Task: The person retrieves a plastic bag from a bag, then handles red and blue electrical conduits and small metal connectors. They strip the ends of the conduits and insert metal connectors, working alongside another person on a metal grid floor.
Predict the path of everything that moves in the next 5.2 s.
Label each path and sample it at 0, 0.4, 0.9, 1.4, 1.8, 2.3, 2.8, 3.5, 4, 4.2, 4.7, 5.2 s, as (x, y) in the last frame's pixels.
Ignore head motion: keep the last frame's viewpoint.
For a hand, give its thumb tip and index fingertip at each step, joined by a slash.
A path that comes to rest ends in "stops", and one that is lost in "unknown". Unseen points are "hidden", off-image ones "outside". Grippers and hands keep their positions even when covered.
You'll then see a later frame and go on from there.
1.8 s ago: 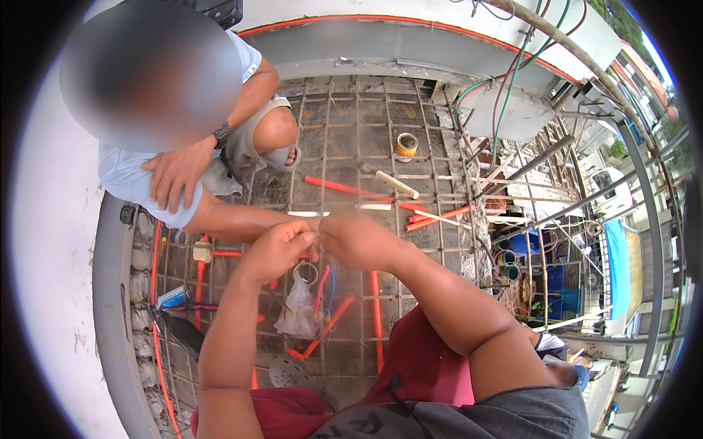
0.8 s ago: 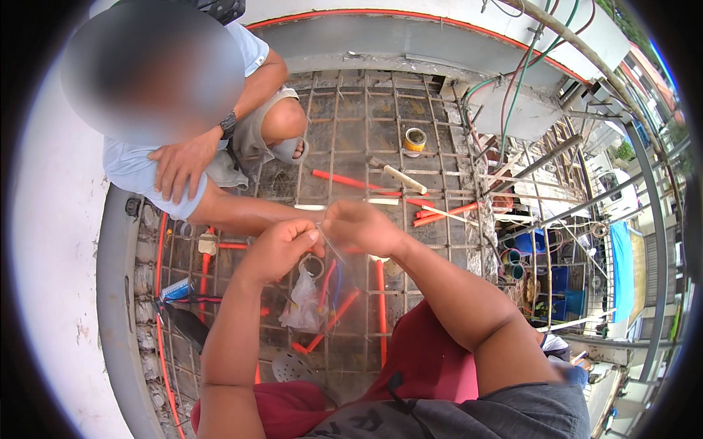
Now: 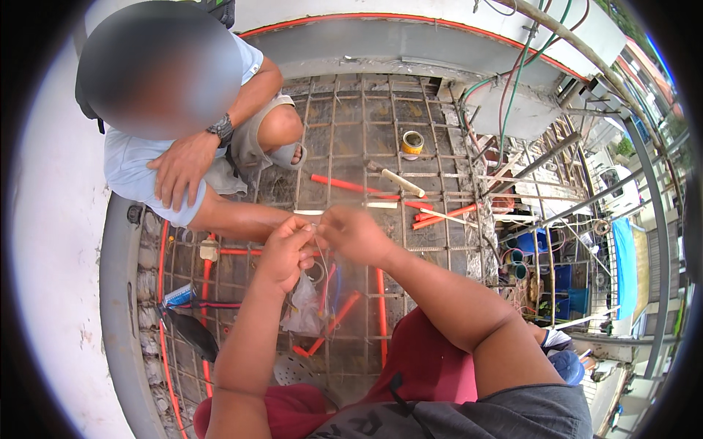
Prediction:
thin metal tie wire: (316, 239) (313, 244) (303, 243) (299, 245) (306, 232) (312, 214) (316, 223) (325, 213) (320, 221) (314, 218) (320, 232) (312, 221)
left hand: (309, 227)/(310, 228) (307, 227)/(314, 226) (296, 221)/(300, 227) (295, 227)/(297, 230) (296, 218)/(298, 226) (301, 209)/(303, 219) (313, 222)/(309, 230) (323, 214)/(321, 221) (312, 214)/(314, 224) (309, 215)/(312, 226) (316, 235)/(314, 243) (310, 227)/(306, 230)
right hand: (321, 230)/(327, 231) (327, 230)/(329, 225) (318, 232)/(319, 227) (315, 241)/(318, 236) (316, 236)/(320, 234) (313, 227)/(316, 229) (315, 234)/(314, 241) (333, 217)/(338, 226) (324, 233)/(325, 226) (319, 227)/(326, 228) (322, 223)/(321, 239) (315, 215)/(317, 236)

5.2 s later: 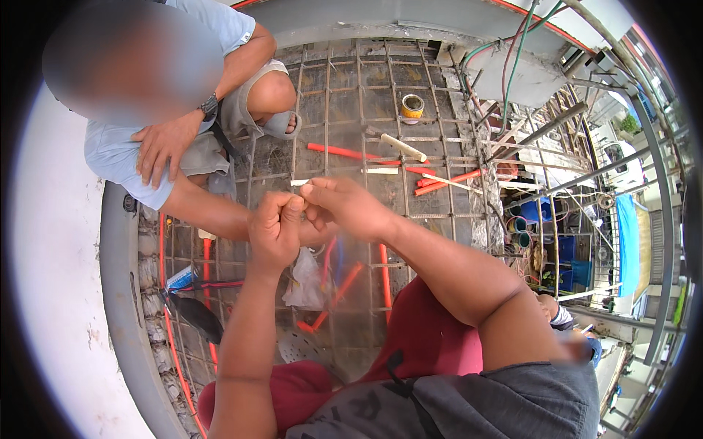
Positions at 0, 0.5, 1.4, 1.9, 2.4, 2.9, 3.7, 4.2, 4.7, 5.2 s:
thin metal tie wire: (300, 194) (320, 196) (174, 236) (146, 253) (121, 235) (143, 248) (177, 248) (192, 231) (189, 237) (187, 258)
pliers with red and blue handles: (334, 252) (334, 252) (334, 252) (329, 254) (349, 213) (263, 258) (273, 274) (277, 245) (274, 250) (280, 270)
left hand: (298, 201)/(295, 204) (314, 197)/(313, 202) (162, 242)/(168, 239) (136, 255)/(143, 254) (113, 236)/(119, 238) (131, 245)/(139, 248) (157, 243)/(166, 241) (184, 232)/(187, 237) (178, 236)/(184, 242) (173, 263)/(183, 261)
right hand: (303, 188)/(307, 210) (323, 191)/(323, 206) (346, 195)/(353, 198) (303, 253)/(324, 256) (302, 222)/(306, 222) (208, 312)/(212, 298) (243, 312)/(239, 329) (264, 284)/(258, 240) (258, 292)/(252, 268) (258, 318)/(258, 314)

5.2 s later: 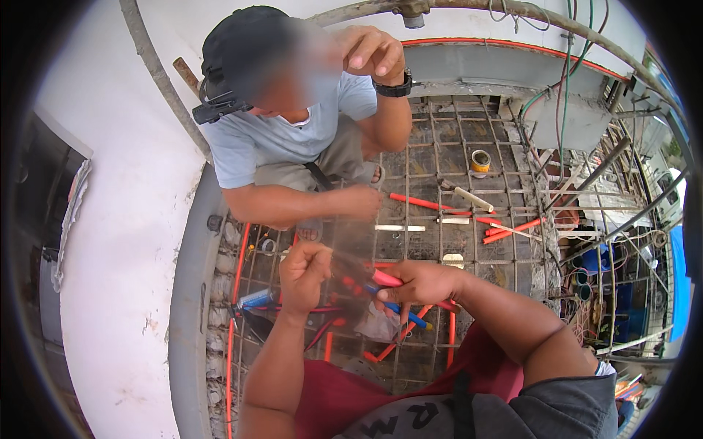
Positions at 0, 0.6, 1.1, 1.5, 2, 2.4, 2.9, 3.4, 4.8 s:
thin metal tie wire: (332, 251) (318, 244) (323, 239) (325, 243) (328, 247) (336, 240) (341, 240) (348, 256) (428, 251)
pliers with red and blue handles: (379, 282) (376, 271) (370, 264) (374, 271) (382, 274) (375, 277) (379, 274) (391, 271) (418, 330)
left hand: (321, 253)/(326, 254) (311, 243)/(314, 248) (319, 237)/(322, 242) (316, 242)/(320, 245) (315, 246)/(319, 249) (323, 238)/(330, 239) (328, 239)/(335, 240) (342, 257)/(343, 258) (426, 252)/(428, 254)
right hand: (378, 296)/(372, 299) (378, 290)/(368, 270) (378, 280)/(372, 239) (374, 288)/(369, 272) (380, 286)/(369, 288) (383, 293)/(373, 290) (387, 285)/(374, 263) (397, 281)/(393, 263) (428, 251)/(434, 255)

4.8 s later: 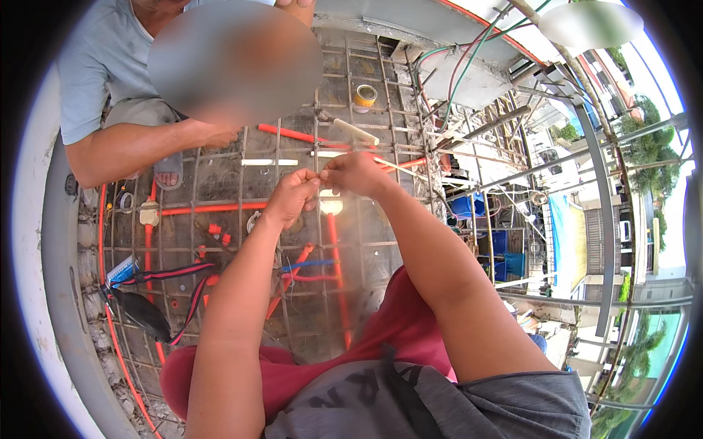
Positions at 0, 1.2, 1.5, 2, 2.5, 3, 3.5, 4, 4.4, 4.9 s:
thin metal tie wire: (320, 177) (108, 364) (103, 336) (111, 338) (111, 336) (111, 335) (135, 306) (201, 239) (334, 144) (416, 141)
yellow-handled screwdriver: hidden (109, 217) (109, 217) (109, 217) (109, 217) (111, 221) (144, 249) (306, 235) (374, 241) (474, 271)
left hand: (317, 179)/(320, 181) (110, 369)/(115, 370) (105, 340)/(110, 340) (112, 341)/(115, 342) (112, 335)/(117, 336) (113, 334)/(117, 335) (117, 334)/(121, 336) (167, 216)/(170, 221) (331, 147)/(330, 158) (416, 141)/(406, 147)
right hand: (322, 176)/(328, 182) (191, 302)/(197, 297) (189, 282)/(195, 277) (153, 278)/(159, 272) (96, 244)/(98, 228) (93, 239)/(96, 231) (133, 252)/(136, 256) (334, 213)/(334, 212) (432, 239)/(414, 247) (544, 283)/(524, 277)

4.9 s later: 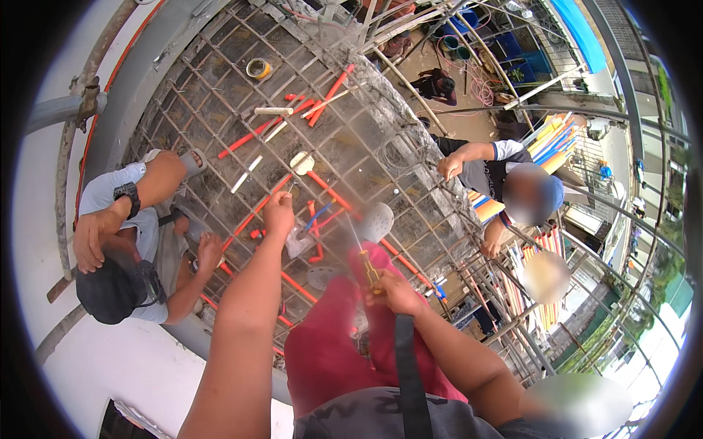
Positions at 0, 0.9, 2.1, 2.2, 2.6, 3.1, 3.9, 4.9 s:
thin metal tie wire: (290, 188) (289, 155) (302, 149) (301, 152) (297, 160) (289, 161) (298, 150) (296, 150)
yellow-handled screwdriver: (362, 254) (326, 209) (329, 193) (329, 193) (320, 187) (329, 195) (345, 206) (347, 227)
left hand: (288, 195)/(288, 196) (285, 161)/(286, 163) (299, 155)/(299, 156) (299, 157)/(299, 158) (295, 163)/(296, 165) (288, 164)/(289, 168) (295, 152)/(295, 156) (290, 153)/(290, 157)
right hand: (376, 283)/(367, 278) (321, 217)/(317, 216) (323, 193)/(325, 201) (322, 191)/(325, 199) (310, 181)/(317, 186) (321, 191)/(328, 196) (348, 203)/(356, 204) (346, 214)/(350, 216)

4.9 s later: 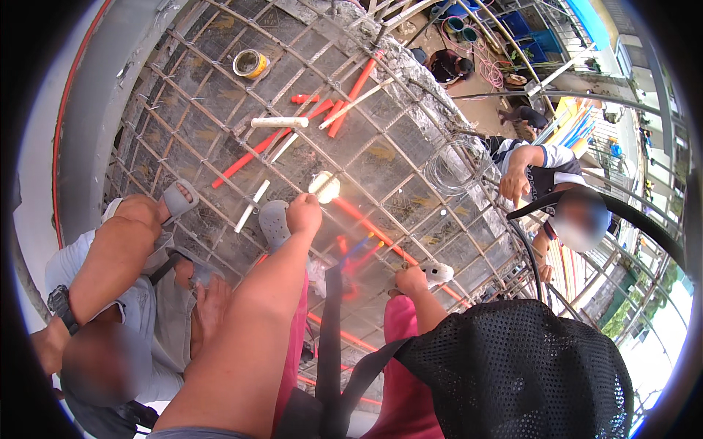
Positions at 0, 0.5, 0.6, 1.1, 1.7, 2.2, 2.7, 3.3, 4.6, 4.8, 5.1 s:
thin metal tie wire: (320, 190) (312, 203) (308, 211) (318, 242) hidden hidden (284, 266) (321, 201) (321, 226) (322, 227) (320, 221)
pliers with red and blue handles: (355, 255) (355, 255) (355, 255) (355, 255) (355, 255) (355, 255) (351, 270) (378, 247) (349, 261) stops
yellow-handled screwdriver: (397, 281) (405, 270) (412, 274) (433, 278) (462, 370) (346, 308) (357, 267) (393, 254) (337, 210) (343, 198) (339, 197)
left hand: (311, 195)/(312, 199) (308, 211)/(309, 212) (304, 222)/(303, 222) (318, 254)/(314, 251) (242, 388)/(246, 380) (245, 334)/(250, 328) (287, 272)/(287, 272) (318, 213)/(317, 210) (320, 234)/(316, 235) (319, 234)/(319, 235) (318, 228)/(318, 229)
right hand: (399, 273)/(403, 271) (400, 275)/(403, 273) (408, 280)/(409, 278) (433, 285)/(434, 275) (455, 386)/(468, 364) (353, 321)/(360, 314) (362, 269)/(362, 266) (402, 257)/(400, 252) (328, 218)/(337, 211) (333, 206)/(341, 201) (329, 206)/(338, 201)

